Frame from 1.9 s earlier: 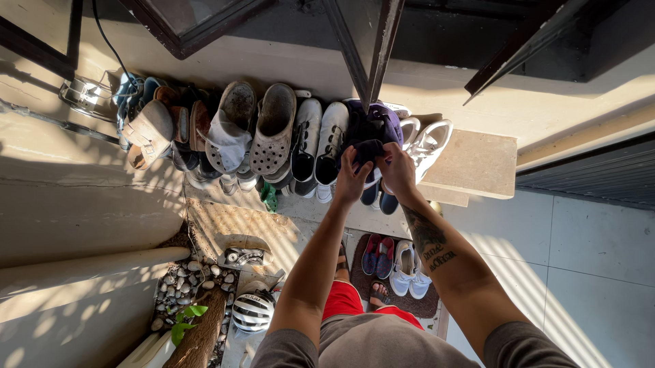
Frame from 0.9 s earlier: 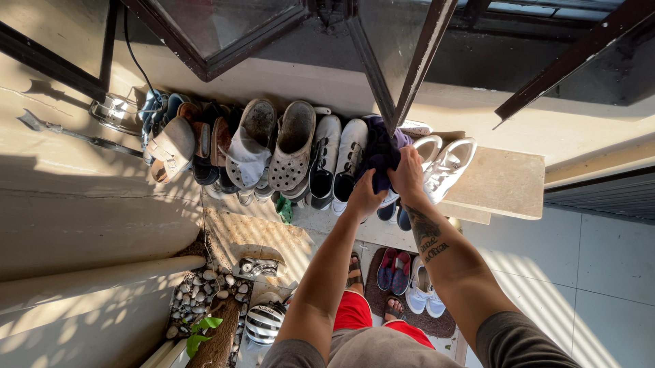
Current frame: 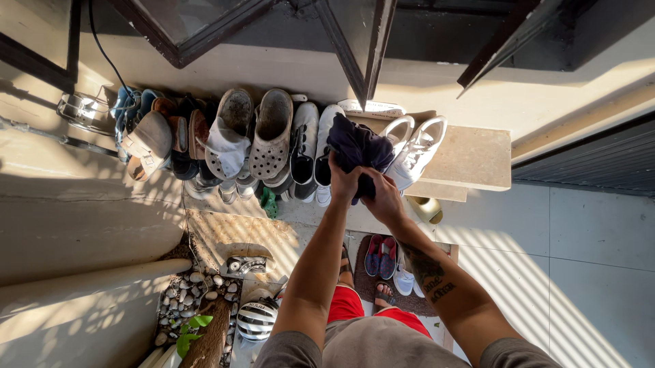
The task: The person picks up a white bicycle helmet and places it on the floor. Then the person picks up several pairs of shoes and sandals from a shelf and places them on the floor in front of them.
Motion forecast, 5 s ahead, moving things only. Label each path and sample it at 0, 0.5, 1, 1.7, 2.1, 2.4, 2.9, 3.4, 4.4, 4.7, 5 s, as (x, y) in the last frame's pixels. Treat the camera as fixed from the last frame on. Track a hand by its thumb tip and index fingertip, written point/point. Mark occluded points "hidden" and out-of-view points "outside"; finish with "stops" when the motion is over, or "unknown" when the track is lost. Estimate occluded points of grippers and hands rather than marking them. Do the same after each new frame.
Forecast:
dark purple cloth: (358, 149) (347, 173) (307, 245) (281, 358) (279, 347) stops
white sneaker with brown sole: (395, 139) (395, 139) (395, 139) (395, 139) (395, 139) (395, 139) (395, 139) (384, 145) (383, 143) (380, 148) (380, 149)
left hand: (360, 168)/(333, 149) (357, 211)/(326, 186) (312, 291)/(296, 268) (291, 348)/(269, 335) (314, 310)/(295, 291) (345, 284)/(334, 265) (379, 235)/(369, 217) (397, 188)/(388, 168) (385, 159)/(387, 136) (385, 152)/(381, 145) (390, 154)/(381, 145)
right hand: (361, 194)/(364, 167) (377, 234)/(382, 197) (339, 300)/(325, 258) (299, 354)/(280, 317) (325, 318)/(323, 277) (369, 275)/(376, 241) (400, 227)/(408, 198) (412, 187)/(423, 164) (407, 158)/(423, 146) (399, 164)/(417, 150) (396, 163)/(414, 150)

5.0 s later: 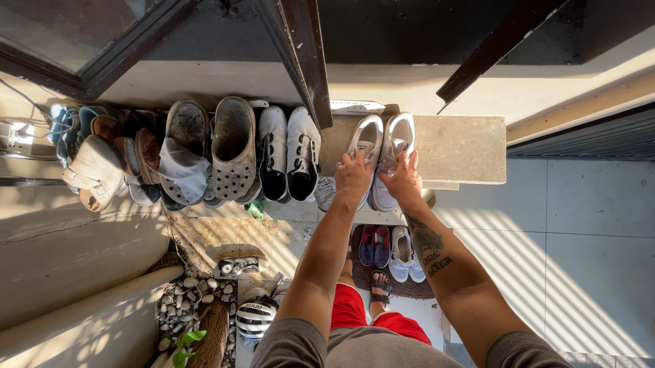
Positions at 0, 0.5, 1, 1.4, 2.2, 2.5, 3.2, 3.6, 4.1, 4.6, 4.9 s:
white sneaker with brown sole: (361, 155) (360, 181) (363, 241) (363, 283) (344, 336) (330, 358) (327, 359) (344, 362) (339, 330) (333, 296) (328, 274)
white sneaker with brown sole: (393, 162) (392, 183) (397, 240) (398, 278) (376, 330) (371, 349) (374, 356) (373, 363) (367, 328) (353, 301) (347, 281)
left hand: (370, 166)/(360, 156) (367, 188)/(358, 179) (383, 259)/(352, 237) (384, 305)/(349, 280) (343, 344)/(346, 337) (313, 366)/(334, 360) outside/(316, 362) outside/(334, 359) (349, 338)/(324, 326) (338, 303)/(330, 300) (333, 284)/(326, 280)
right hand: (378, 176)/(397, 159) (383, 189)/(401, 180) (387, 246)/(406, 231) (391, 290)/(410, 269) (376, 336)/(381, 326) (385, 355)/(367, 350) outside/(384, 354) outside/(378, 358) (358, 347)/(375, 325) (349, 307)/(357, 299) (345, 292)/(352, 282)

